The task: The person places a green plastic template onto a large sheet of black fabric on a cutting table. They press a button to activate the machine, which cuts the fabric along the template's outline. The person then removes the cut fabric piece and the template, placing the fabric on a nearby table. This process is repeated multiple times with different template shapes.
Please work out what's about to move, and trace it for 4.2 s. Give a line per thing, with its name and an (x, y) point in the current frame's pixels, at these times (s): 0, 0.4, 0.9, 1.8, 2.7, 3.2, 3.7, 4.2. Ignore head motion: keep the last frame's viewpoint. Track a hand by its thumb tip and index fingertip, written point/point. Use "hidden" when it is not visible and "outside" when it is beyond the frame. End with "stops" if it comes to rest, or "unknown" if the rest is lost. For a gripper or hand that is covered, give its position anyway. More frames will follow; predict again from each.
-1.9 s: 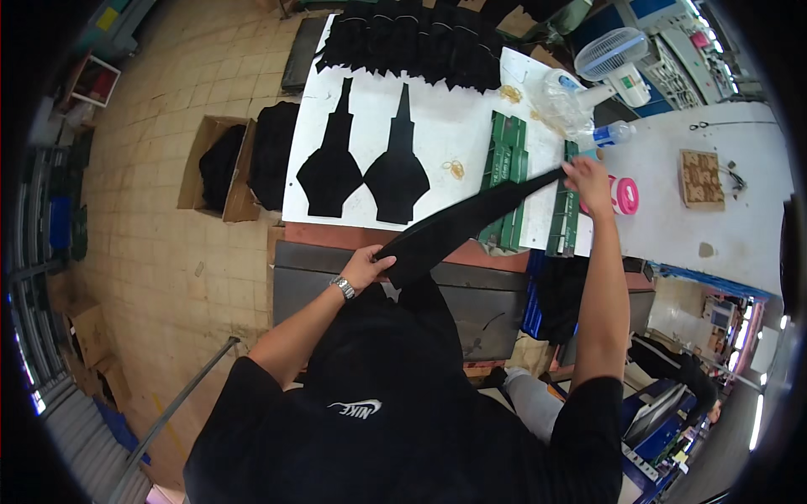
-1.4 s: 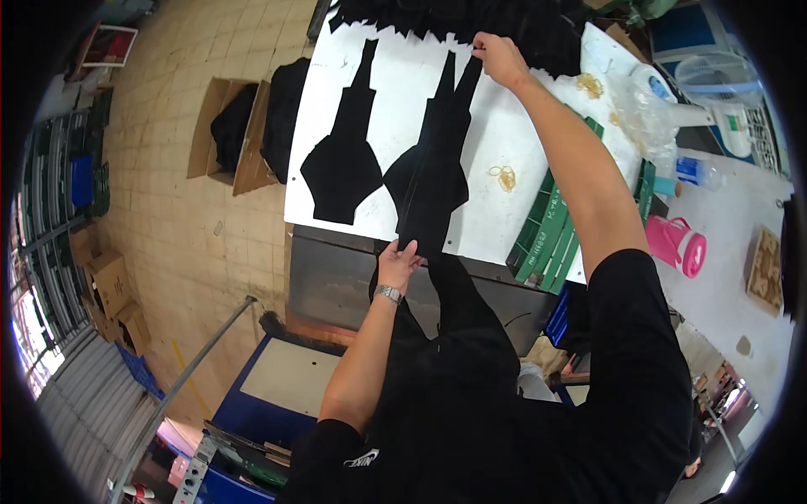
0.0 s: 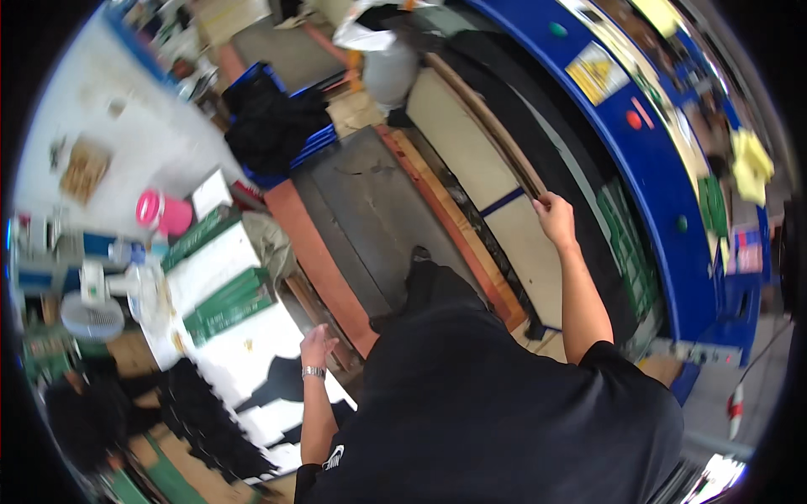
green ladder-shaped cutting template: (622, 246) (622, 246) (622, 246) (622, 246) (567, 159) (536, 128) (542, 114) (575, 115)
sliding cutting board with wooden edge: (567, 170) (561, 183) (540, 162) (525, 171) (500, 168) stops
large black fabric sheet: (570, 157) (570, 157) (551, 153) (538, 153) (525, 157) stops
left hand: (321, 326)/(326, 325) (427, 196)/(425, 192) (515, 201)/(516, 187) (511, 202)/(514, 186) (488, 113)/(496, 108) (476, 80)/(485, 72) (490, 58)/(507, 52) (479, 77)/(495, 67)
right hand: (532, 202)/(539, 200) (553, 257)/(565, 258) (552, 269)/(563, 264) (589, 199)/(593, 186) (586, 179)/(593, 151) (536, 127)/(541, 106) (587, 150)/(570, 177) (627, 120)/(626, 138)

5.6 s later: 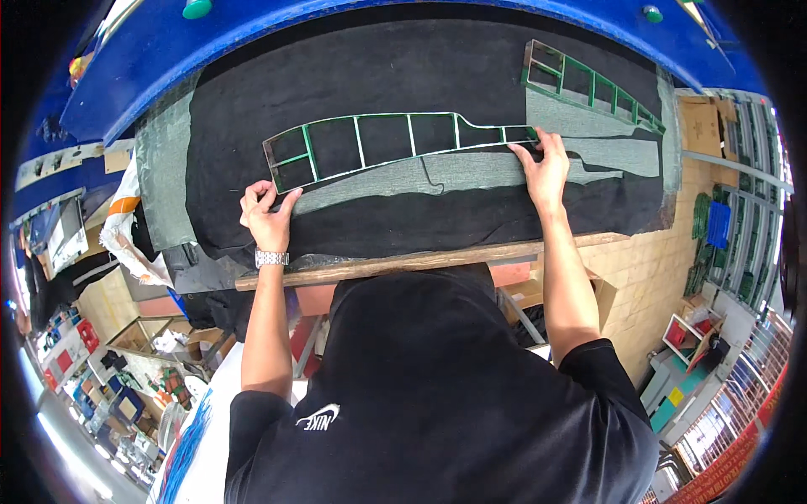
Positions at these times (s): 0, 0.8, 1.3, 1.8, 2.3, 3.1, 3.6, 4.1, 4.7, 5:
green ladder-shaped cutting template: (393, 140) (394, 136) (373, 143) (392, 138) stops
green ladder-shaped cutting template: (591, 87) (591, 87) (591, 87) (591, 87) (591, 87) (556, 161) (533, 178) (651, 156) (397, 88) (393, 94)
left hand: (298, 192)/(278, 187) (272, 197)/(256, 192) (257, 204)/(241, 199) (291, 193)/(268, 188) (303, 189)/(278, 183) (363, 158)/(373, 147) (490, 233)/(482, 236) (504, 282)/(498, 248) (273, 136)/(258, 116) (266, 134)/(261, 124)
right hand: (515, 147)/(535, 126) (520, 153)/(524, 143) (515, 153)/(519, 145) (525, 148)/(529, 142) (534, 150)/(537, 144) (590, 183)/(568, 112) (528, 212)/(500, 197) (533, 247)/(585, 140) (468, 106)/(439, 50) (454, 109)/(424, 56)

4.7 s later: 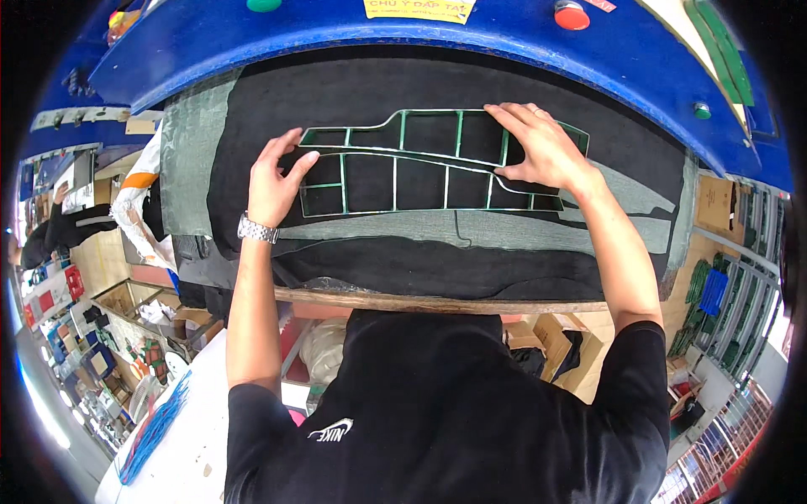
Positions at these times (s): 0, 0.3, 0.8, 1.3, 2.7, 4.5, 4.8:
green ladder-shaped cutting template: (444, 136) (439, 131) (444, 116) (443, 111) (488, 140) (344, 185) (344, 185)
sliding cutting board with wooden edge: (422, 183) (422, 183) (422, 183) (422, 183) (422, 183) (402, 121) (421, 103)
large black fabric sheet: (435, 161) (435, 161) (435, 161) (435, 161) (435, 161) (405, 123) (435, 101)
left hand: (311, 155)/(298, 129) (302, 149)/(299, 136) (297, 167)/(294, 149) (293, 182)/(288, 159) (256, 153)/(260, 156) (403, 222)/(400, 201) (408, 160)/(403, 140)
right hand: (506, 166)/(491, 105) (491, 165)/(475, 106) (565, 151)/(573, 141) (562, 174)/(566, 164) (553, 183)/(552, 175) (711, 142)/(698, 137) (584, 154)/(583, 158)

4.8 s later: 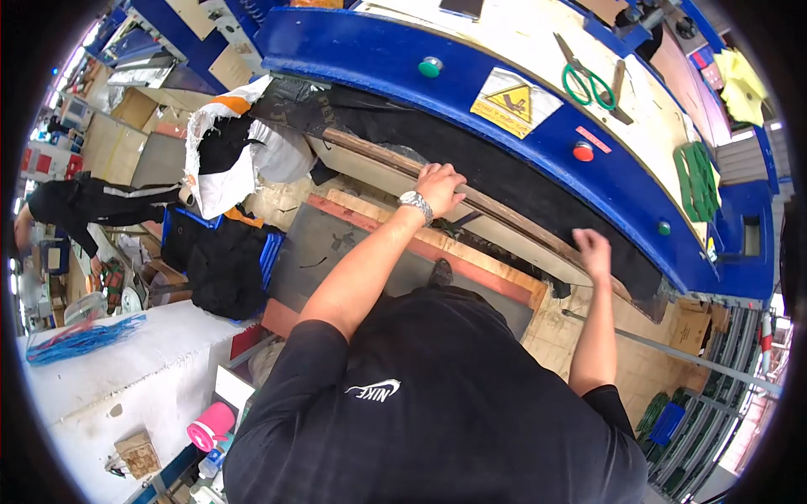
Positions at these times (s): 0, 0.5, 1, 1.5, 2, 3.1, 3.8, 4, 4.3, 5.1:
green ladder-shaped cutting template: (467, 224) (467, 224) (467, 224) (468, 214) (480, 293) (456, 298) stops
green ladder-shaped cutting template: (492, 148) (492, 148) (492, 148) (492, 148) (492, 148) (492, 148) (465, 184) (476, 184) (490, 165) (471, 184)
long black cut fabric piece: hidden hidden hidden hidden (451, 220) (369, 229) (342, 214) stops
long black cut fabric piece: hidden hidden hidden hidden hidden hidden hidden hidden (478, 189) (398, 244)
sliding cutting board with wooden edge: (473, 170) (504, 179) (488, 200) (425, 215) stops
large black fabric sheet: (485, 170) (517, 178) (501, 206) (425, 187) stops
left hand: (462, 196)/(463, 183) (460, 192)/(462, 176) (437, 233)/(438, 218) (383, 173)/(383, 173) (400, 195)/(385, 184) (306, 222)/(292, 210) (310, 267)/(308, 261) (394, 200)/(388, 190) (421, 173)/(406, 163) (373, 262)/(360, 254)
right hand: (580, 233)/(578, 238) (547, 244)/(558, 235) (530, 282)/(541, 276) (477, 244)/(475, 232) (503, 325)/(495, 312) (438, 245)/(441, 239) (473, 203)/(475, 168) (492, 208)/(492, 173) (511, 195)/(513, 161) (414, 243)/(408, 201)

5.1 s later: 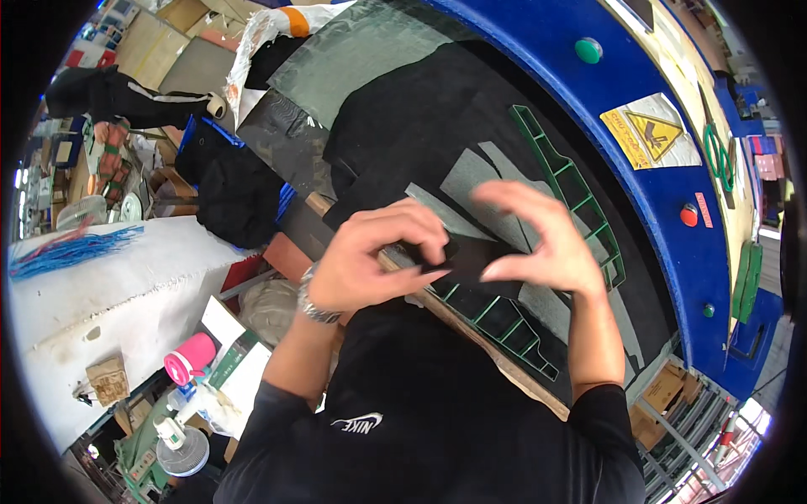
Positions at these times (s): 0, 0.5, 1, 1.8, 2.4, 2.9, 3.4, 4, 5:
long black cut fabric piece: (385, 183) (385, 183) (385, 183) (385, 183) (349, 180) (396, 301) (458, 296) (333, 399) (373, 456)
long black cut fabric piece: (473, 258) (459, 149) (397, 192) (435, 176) (390, 157) (447, 232) (458, 250) (325, 424) (370, 463)
left hand: (435, 271)/(425, 259) (434, 251)/(444, 229) (336, 253)/(349, 249) (329, 243)/(330, 237) (405, 181)/(410, 123) (435, 256)/(427, 239) (437, 305)/(423, 307) (382, 400)/(378, 392) (408, 431)/(407, 427)
right hand: (486, 257)/(493, 203) (474, 64)/(485, 73) (478, 97)/(483, 102) (483, 100)/(492, 95) (461, 122)/(456, 103) (530, 265)/(507, 279) (614, 105)/(610, 96) (215, 377)/(211, 373) (335, 479)/(332, 481)

